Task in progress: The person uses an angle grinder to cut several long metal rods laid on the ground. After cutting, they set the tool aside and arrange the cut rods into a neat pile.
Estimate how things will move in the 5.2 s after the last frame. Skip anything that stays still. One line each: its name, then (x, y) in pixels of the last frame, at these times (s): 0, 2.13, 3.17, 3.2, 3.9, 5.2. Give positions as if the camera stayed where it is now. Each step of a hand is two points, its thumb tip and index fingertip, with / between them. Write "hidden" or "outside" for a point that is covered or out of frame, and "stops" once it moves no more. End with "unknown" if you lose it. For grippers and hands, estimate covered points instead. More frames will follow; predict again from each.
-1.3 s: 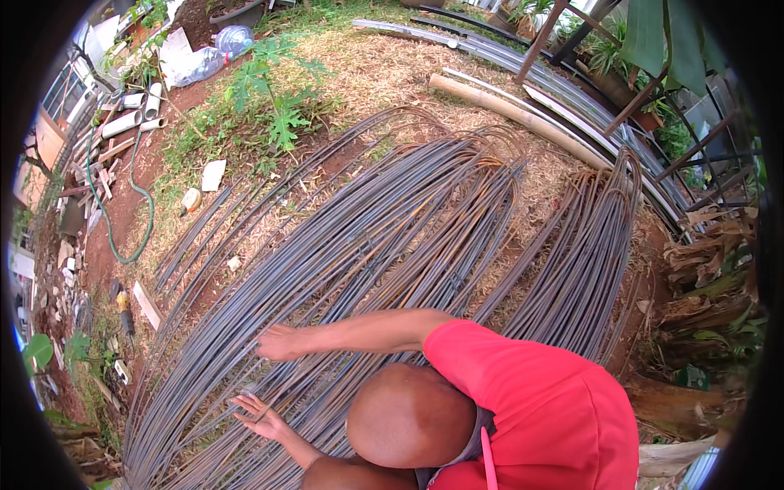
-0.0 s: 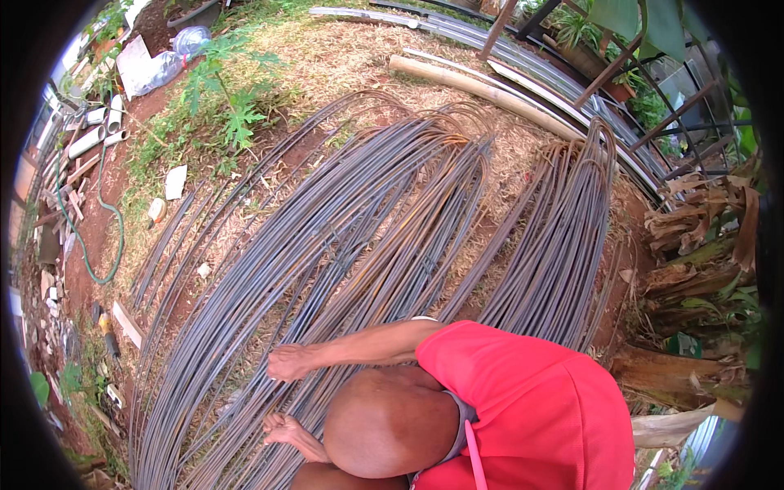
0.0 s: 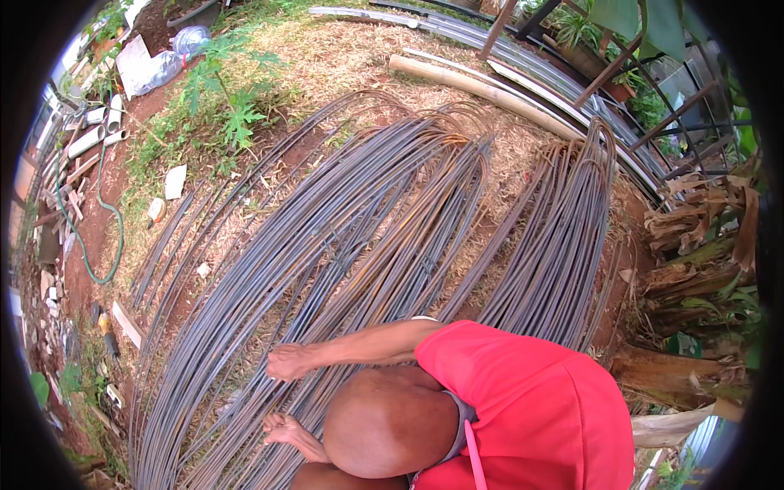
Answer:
long bent steel rebar rod: (279, 392) outside hidden hidden hidden hidden
left hand: (262, 447)/(267, 428) outside unknown
right hand: (281, 379)/(284, 372) outside unknown

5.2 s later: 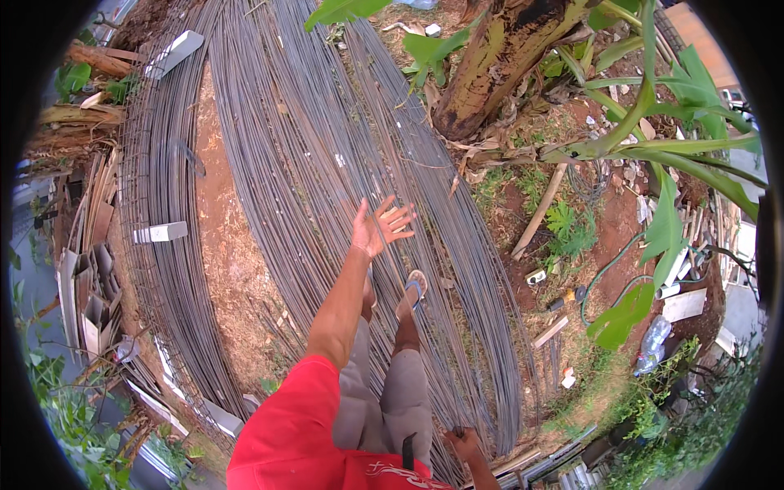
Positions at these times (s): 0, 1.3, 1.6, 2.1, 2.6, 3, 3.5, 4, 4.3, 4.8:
long bent steel rebar rod: (404, 306) (368, 155) (308, 98) (329, 77) (326, 71) (303, 34) (265, 14) outside outside outside
left hand: (363, 195)/(395, 192) (340, 182)/(364, 190) (277, 62)/(307, 63) (300, 28)/(346, 24) (308, 53)/(309, 61) (312, 55)/(309, 70) (244, 0)/(264, 9) outside outside outside
right hand: (444, 431)/(451, 442) (387, 139)/(381, 164) (361, 148)/(353, 175) (372, 153)/(362, 181) (351, 74)/(346, 93) (285, 17)/(284, 25) (271, 24)/(279, 22) (280, 50)/(287, 48) (281, 59)/(297, 68) outside

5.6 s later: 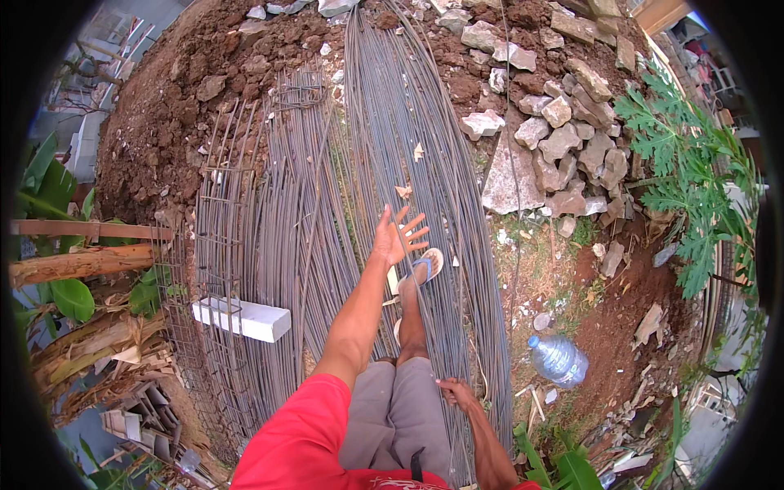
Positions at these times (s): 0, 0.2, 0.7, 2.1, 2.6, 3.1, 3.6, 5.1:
long bent steel rebar rod: (419, 300) (430, 285) (426, 257) (392, 117) (489, 44) (470, 30) outside (410, 181)
left hand: (387, 207)/(412, 208) (411, 200)/(449, 201) (426, 211)/(449, 216) (386, 167)/(395, 180) (345, 100)/(355, 115) (372, 93)/(381, 102) (356, 39)/(350, 42) (420, 181)/(417, 186)
right hand: (436, 380)/(448, 389) (437, 388)/(450, 399) (464, 285)/(460, 280) (390, 33)/(393, 41) (481, 29)/(476, 37) (465, 21)/(464, 29) outside (375, 240)/(372, 243)

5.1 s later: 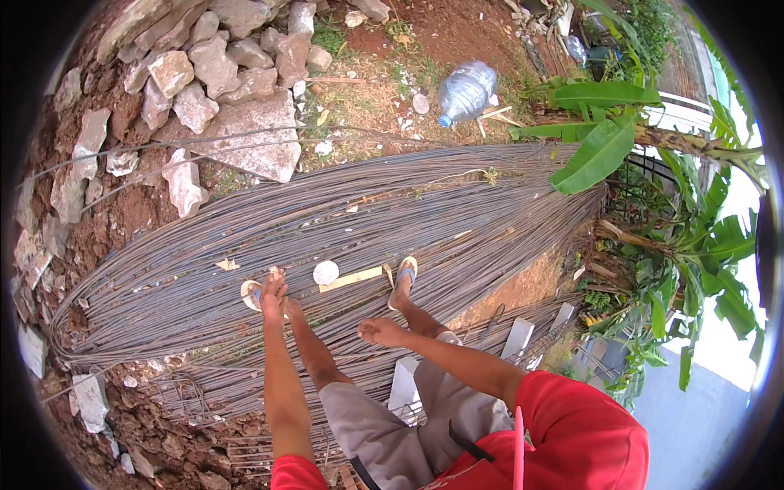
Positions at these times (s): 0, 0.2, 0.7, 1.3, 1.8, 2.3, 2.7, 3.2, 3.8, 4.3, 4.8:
long bent steel rebar rod: (276, 294) (284, 278) (372, 199) (366, 133) (388, 136) (347, 147) (327, 173) (329, 166) (342, 226) (440, 222) (487, 215)
left hand: (270, 278)/(271, 274) (278, 268)/(276, 264) (373, 197)/(364, 194) (374, 142)/(377, 119) (396, 139)/(378, 137) (358, 151)/(340, 152) (345, 171)/(331, 169) (355, 167)/(347, 166) (336, 224)/(322, 233) (462, 223)/(445, 213) (491, 217)/(480, 229)
right hand: (360, 334)/(359, 333) (393, 326)/(389, 325) (437, 285)/(431, 285) (398, 231)/(392, 232) (401, 223)/(393, 227) (393, 239)/(393, 241) (379, 245)/(371, 247) (387, 224)/(382, 225) (393, 216)/(378, 210) (397, 240)/(382, 235) (462, 254)/(445, 245)

